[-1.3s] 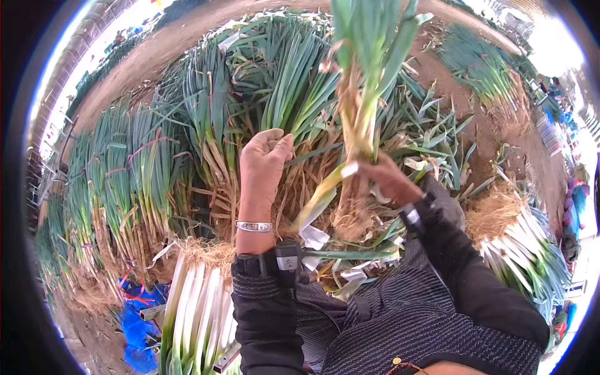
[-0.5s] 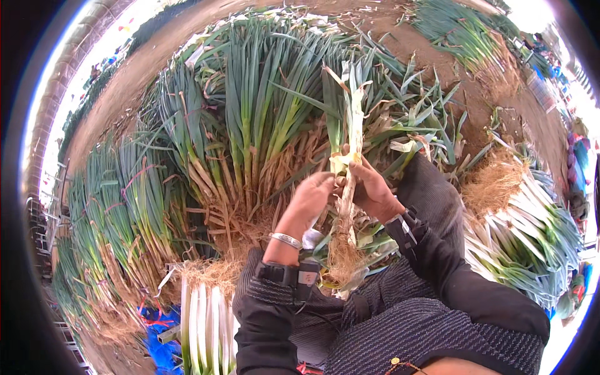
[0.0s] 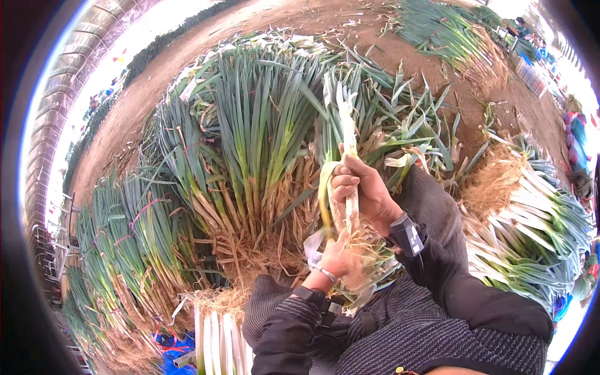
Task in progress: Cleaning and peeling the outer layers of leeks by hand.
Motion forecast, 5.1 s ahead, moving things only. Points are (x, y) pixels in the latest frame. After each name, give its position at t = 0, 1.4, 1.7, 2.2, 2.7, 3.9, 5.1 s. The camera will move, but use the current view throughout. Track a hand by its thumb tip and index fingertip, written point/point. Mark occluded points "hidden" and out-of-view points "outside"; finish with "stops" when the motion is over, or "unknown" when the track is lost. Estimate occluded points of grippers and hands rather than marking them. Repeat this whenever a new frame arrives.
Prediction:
long leek with green leaves and white stalk: (350, 150) (334, 160) (355, 150) (340, 145) (263, 187) (246, 207) (263, 215)
leek with a yellowed outer leaf: (330, 173) (268, 189) (303, 206) (295, 205) (291, 246) stops
left hand: (363, 250)/(364, 236) (277, 192)/(280, 185) (271, 194)/(278, 199) (280, 185)/(284, 182) (242, 179)/(255, 168) (229, 180)/(230, 184) (243, 179)/(253, 177)
right hand: (348, 154)/(340, 146) (345, 192)/(342, 202) (356, 184)/(353, 187) (361, 205)/(347, 190) (316, 240)/(309, 215) (299, 229)/(302, 219) (270, 229)/(261, 200)

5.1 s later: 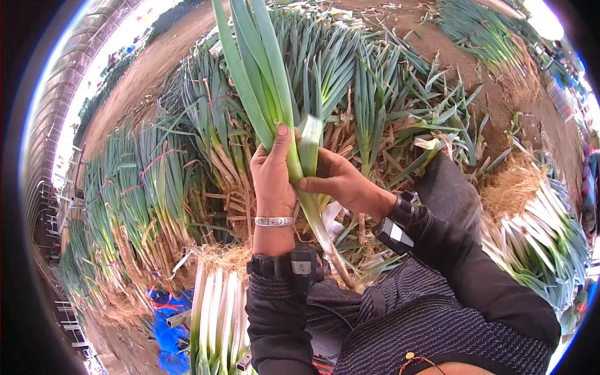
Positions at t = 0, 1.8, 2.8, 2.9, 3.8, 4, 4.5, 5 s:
long leek with green leaves and white stalk: (294, 169) (295, 168) (299, 169) (302, 168) (311, 165) (315, 163) (314, 176) (320, 177)
left hand: (280, 127)/(288, 128) (277, 125)/(288, 129) (293, 137)/(270, 126) (298, 137)/(276, 127) (302, 135)/(288, 132) (298, 135)/(295, 132) (297, 133)/(305, 141) (302, 137)/(303, 142)
right hand: (302, 183)/(293, 153) (314, 198)/(318, 180) (330, 192)/(335, 187) (335, 186)/(338, 181) (330, 200)/(328, 179) (325, 194)/(330, 181) (390, 217)/(388, 220) (358, 244)/(358, 234)

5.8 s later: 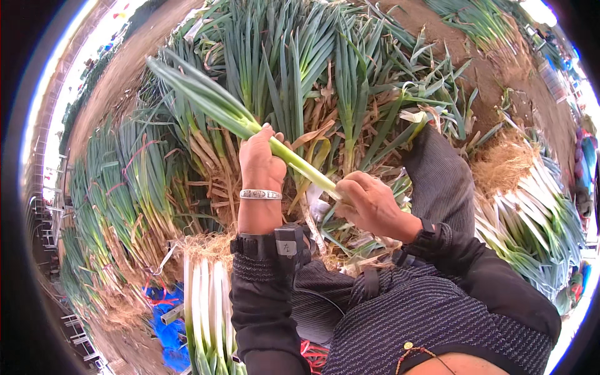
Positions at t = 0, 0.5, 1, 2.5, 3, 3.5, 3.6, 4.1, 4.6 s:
long leek with green leaves and white stalk: (287, 156) (277, 143) (279, 129) (219, 165) (208, 175) (215, 166) (223, 161) (223, 169) (219, 179)
left hand: (268, 125)/(264, 123) (265, 126)/(262, 122) (267, 117)/(256, 110) (147, 141)/(168, 111) (131, 158)/(153, 118) (143, 140)/(167, 107) (150, 135)/(177, 107) (141, 145)/(169, 121) (119, 165)/(136, 132)
right hand: (340, 210)/(341, 190) (345, 180)/(350, 175) (344, 176)/(350, 167) (327, 190)/(312, 211) (366, 185)/(369, 189) (302, 200)/(302, 153) (275, 204)/(277, 148) (313, 211)/(320, 207) (358, 209)/(368, 168)

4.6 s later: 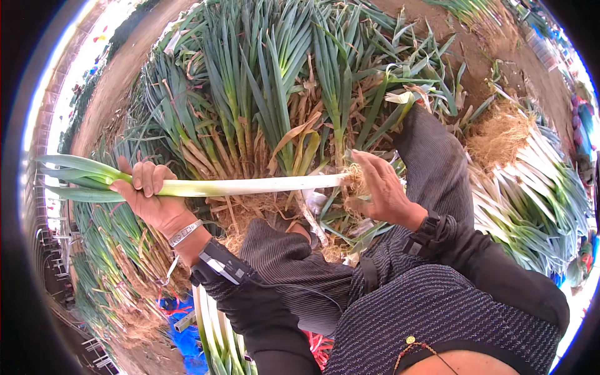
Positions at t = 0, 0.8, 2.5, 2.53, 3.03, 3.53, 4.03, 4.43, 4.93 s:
long leek with green leaves and white stalk: (206, 188) (208, 185) (219, 185) (219, 186) (219, 184) (224, 179) (222, 176) (223, 185) (214, 209)
left hand: (112, 190)/(123, 157) (119, 186)/(133, 164) (113, 185)/(125, 154) (114, 184)/(126, 154) (121, 185)/(135, 168) (129, 184)/(143, 183) (138, 170)/(151, 172) (139, 167)/(155, 158) (111, 198)/(116, 162)
right hand: (346, 199)/(351, 157) (329, 175)/(331, 175) (350, 184)/(343, 158) (348, 188)/(341, 163) (342, 186)/(349, 178) (354, 174)/(359, 170) (331, 179)/(333, 151) (331, 194)/(344, 188) (386, 169)/(379, 147)

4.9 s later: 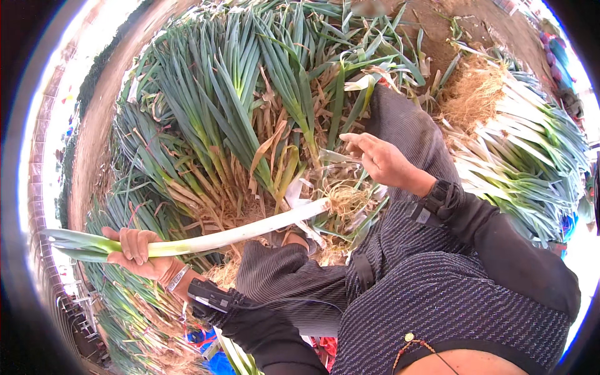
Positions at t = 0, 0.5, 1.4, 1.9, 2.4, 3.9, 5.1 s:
long leek with green leaves and white stalk: (202, 243) (199, 249) (196, 265) (196, 254) (189, 250) (187, 239) (377, 66)
left hand: (111, 257)/(106, 224) (110, 278)/(97, 244) (117, 310)/(94, 287) (116, 296)/(94, 266) (108, 289)/(90, 247) (107, 272)/(98, 235) (285, 162)/(244, 118)
right hand: (356, 162)/(344, 142) (321, 219)/(307, 197) (315, 192)/(316, 200) (324, 150)/(322, 158) (356, 132)/(352, 118) (314, 191)/(320, 182) (338, 145)/(331, 131)

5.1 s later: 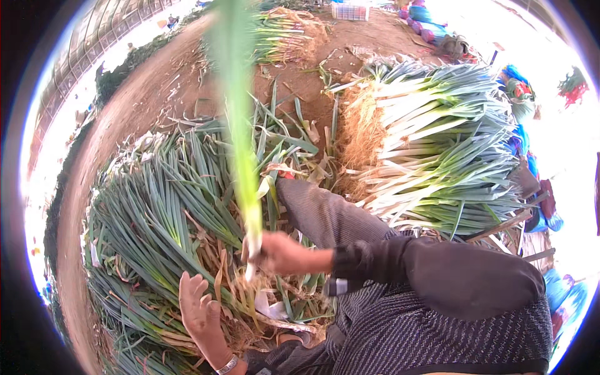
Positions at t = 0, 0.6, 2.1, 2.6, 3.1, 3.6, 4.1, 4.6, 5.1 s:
long leek with green leaves and white stalk: (247, 187) (322, 117) outside outside outside stops
leek with broad leaves and dirty stalk: hidden hidden (239, 282) (248, 277) (256, 240) (231, 254) (205, 229) (201, 316) (192, 317)
left hand: (216, 298)/(182, 275) (225, 278)/(204, 263) outside outside outside outside (195, 305)/(183, 294) (164, 309)/(167, 302) (166, 309)/(162, 307)
right hand: (258, 260)/(246, 253) (289, 185)/(285, 178) (243, 277)/(232, 273) (258, 280)/(249, 274) (287, 268)/(288, 267) (257, 296)/(262, 299) (258, 280)/(253, 275) (293, 320)/(276, 315) (206, 319)/(198, 311)

